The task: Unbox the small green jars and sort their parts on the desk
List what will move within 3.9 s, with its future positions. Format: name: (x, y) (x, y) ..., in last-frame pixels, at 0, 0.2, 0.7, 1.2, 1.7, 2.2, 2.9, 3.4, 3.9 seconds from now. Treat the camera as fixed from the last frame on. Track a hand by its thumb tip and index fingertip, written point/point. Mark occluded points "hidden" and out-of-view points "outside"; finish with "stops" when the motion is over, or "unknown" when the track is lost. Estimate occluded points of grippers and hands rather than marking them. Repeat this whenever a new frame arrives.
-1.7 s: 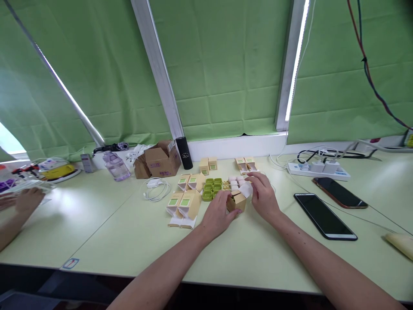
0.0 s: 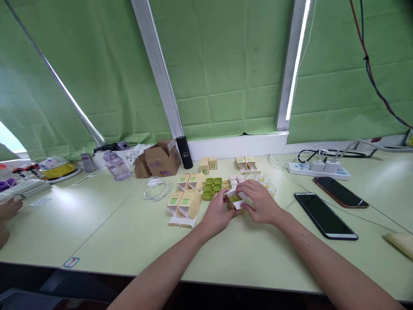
small tan carton with green label: (234, 201) (234, 201) (234, 200) (231, 195) (227, 192) (218, 184) (221, 184) (226, 189) (234, 188)
small green jar: (236, 199) (236, 199) (238, 200) (237, 193) (244, 187) (245, 194) (238, 204) stops
left hand: (241, 211)/(231, 191) (241, 210)/(232, 191) (237, 210)/(234, 190) (231, 203)/(230, 184) (230, 200)/(224, 180) (223, 190)/(209, 174) (219, 185)/(219, 180) (219, 187)/(225, 185) (222, 189)/(226, 181)
right hand: (243, 204)/(236, 196) (243, 200)/(239, 197) (242, 198)/(242, 201) (241, 191)/(243, 195) (250, 179)/(251, 184) (247, 183)/(249, 188) (240, 197)/(239, 200) (238, 193)/(234, 189) (240, 189)/(235, 189)

